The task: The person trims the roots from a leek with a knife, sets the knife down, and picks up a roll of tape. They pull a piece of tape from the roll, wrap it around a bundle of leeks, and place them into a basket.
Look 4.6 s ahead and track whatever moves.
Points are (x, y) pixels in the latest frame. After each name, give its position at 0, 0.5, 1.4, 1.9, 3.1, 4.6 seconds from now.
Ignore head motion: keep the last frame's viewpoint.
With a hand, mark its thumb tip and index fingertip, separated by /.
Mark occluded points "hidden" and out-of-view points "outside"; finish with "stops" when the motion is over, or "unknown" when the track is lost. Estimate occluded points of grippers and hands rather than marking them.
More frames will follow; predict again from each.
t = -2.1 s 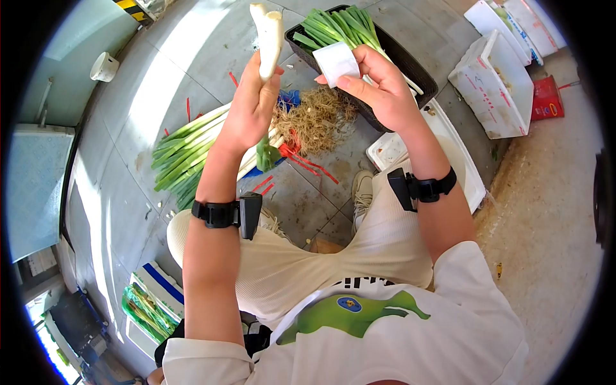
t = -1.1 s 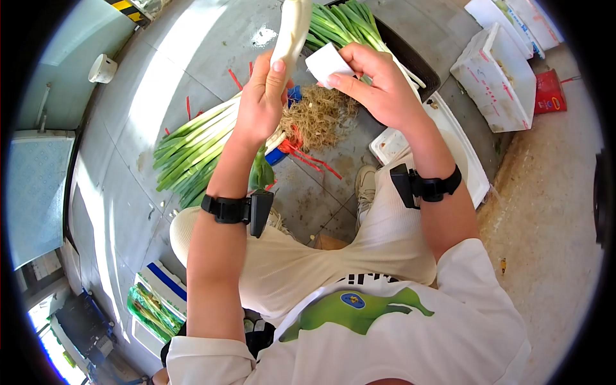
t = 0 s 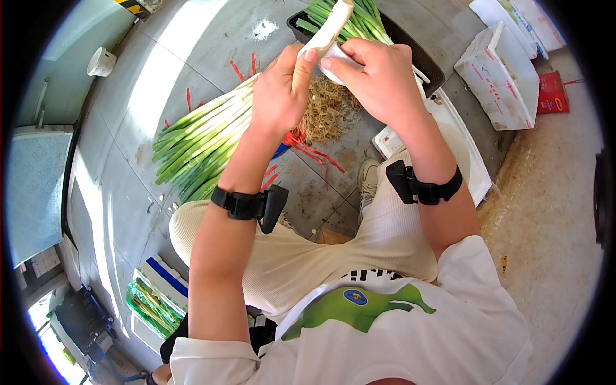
pair of trimmed leeks: (304, 56) (308, 56) (308, 58) (308, 58) (314, 104) (332, 82)
white tape roll: (337, 65) (339, 71) (337, 65) (338, 66) (370, 92) (376, 77)
left hand: (312, 50)/(311, 54) (314, 50)/(314, 59) (320, 50)/(314, 61) (312, 51)/(313, 66) (320, 56)/(339, 97) (344, 92)/(349, 64)
right hand: (325, 59)/(340, 59) (324, 50)/(347, 71) (318, 47)/(352, 63) (317, 48)/(353, 64) (347, 94)/(317, 32) (363, 79)/(348, 39)

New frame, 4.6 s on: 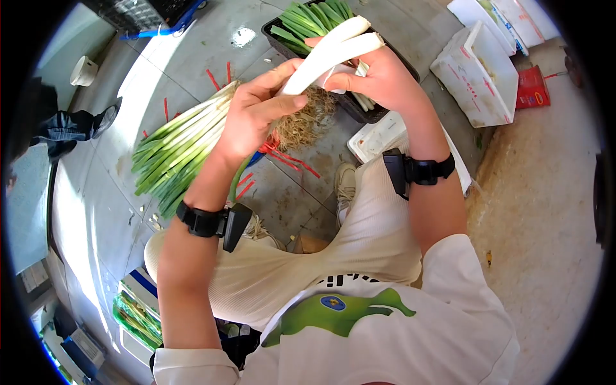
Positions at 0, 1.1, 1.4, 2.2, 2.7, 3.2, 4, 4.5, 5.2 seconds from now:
pair of trimmed leeks: (294, 87) (288, 69) (279, 71) (280, 86) (281, 81) (289, 71) (285, 87) (280, 71) (275, 73)
white tape roll: (339, 79) (325, 77) (307, 83) (327, 68) (335, 77) (345, 74) (352, 76) (335, 75) (320, 80)
left hand: (305, 95)/(311, 67) (295, 88)/(290, 42) (273, 88)/(284, 47) (289, 93)/(289, 61) (294, 90)/(293, 67) (282, 90)/(289, 55) (282, 109)/(294, 71) (281, 88)/(275, 54) (284, 80)/(279, 49)
right hand: (326, 82)/(310, 43) (311, 49)/(303, 45) (296, 63)/(293, 53) (311, 64)/(296, 31) (321, 57)/(312, 52) (338, 41)/(329, 41) (340, 70)/(325, 36) (328, 49)/(323, 43) (313, 70)/(306, 56)

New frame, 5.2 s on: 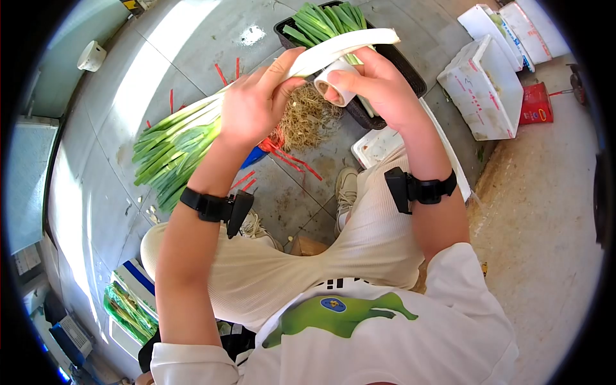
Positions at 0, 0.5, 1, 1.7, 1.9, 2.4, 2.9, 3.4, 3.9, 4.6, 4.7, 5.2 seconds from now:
pair of trimmed leeks: (292, 70) (296, 87) (295, 79) (323, 79) (316, 73) (311, 75) (317, 83) (303, 80) (291, 60) (307, 87) (305, 91) (307, 73)
white tape roll: (338, 82) (354, 90) (343, 86) (365, 83) (362, 78) (349, 78) (364, 76) (351, 79) (349, 73) (358, 83) (355, 89) (351, 83)
left hand: (300, 79)/(299, 47) (311, 93)/(310, 70) (323, 83)/(317, 51) (325, 71)/(330, 79) (334, 72)/(330, 62) (311, 84)/(329, 43) (316, 96)/(334, 56) (323, 85)/(310, 51) (295, 58)/(287, 32) (325, 97)/(324, 79) (316, 103)/(319, 96) (317, 82)/(312, 68)
right hand: (332, 70)/(325, 56) (334, 89)/(318, 50) (333, 66)/(327, 43) (347, 73)/(332, 51) (346, 60)/(338, 52) (333, 62)/(326, 52) (347, 71)/(336, 40) (329, 60)/(329, 50) (337, 66)/(328, 40) (341, 78)/(323, 40) (336, 91)/(313, 53) (328, 73)/(322, 52)

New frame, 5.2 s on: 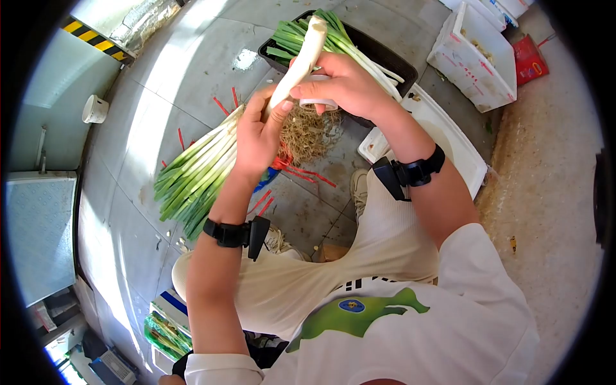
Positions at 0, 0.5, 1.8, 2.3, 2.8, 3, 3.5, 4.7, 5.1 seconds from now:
pair of trimmed leeks: (279, 94) (281, 98) (278, 98) (291, 97) (282, 95) (279, 100) (280, 100) (271, 114) (280, 108)
white tape roll: (319, 92) (320, 90) (320, 87) (325, 83) (312, 94) (307, 98) (312, 96) (301, 103) (300, 100)
left hand: (290, 100)/(285, 88) (273, 88)/(291, 94) (288, 100)/(282, 73) (295, 99)/(293, 84) (286, 113)/(277, 70) (279, 110)/(269, 75) (278, 108)/(283, 84) (301, 108)/(286, 91) (310, 113)/(285, 85)
right hand: (294, 91)/(287, 72) (299, 91)/(286, 65) (309, 86)/(296, 65) (307, 83)/(294, 70) (290, 80)/(286, 69) (290, 90)/(284, 76) (293, 94)/(285, 74) (286, 111)/(270, 90) (279, 106)/(274, 90)

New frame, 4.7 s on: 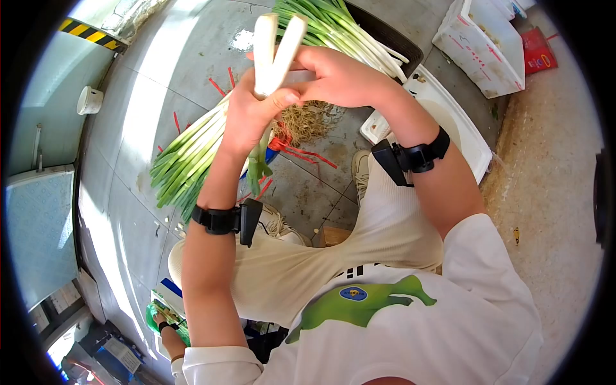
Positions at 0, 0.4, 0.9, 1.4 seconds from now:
left hand: (297, 85)/(281, 67) (308, 91)/(280, 61) (291, 85)/(269, 68) (288, 71)/(281, 76)
right hand: (281, 88)/(263, 67) (272, 84)/(268, 67) (285, 87)/(264, 60) (288, 83)/(290, 64)

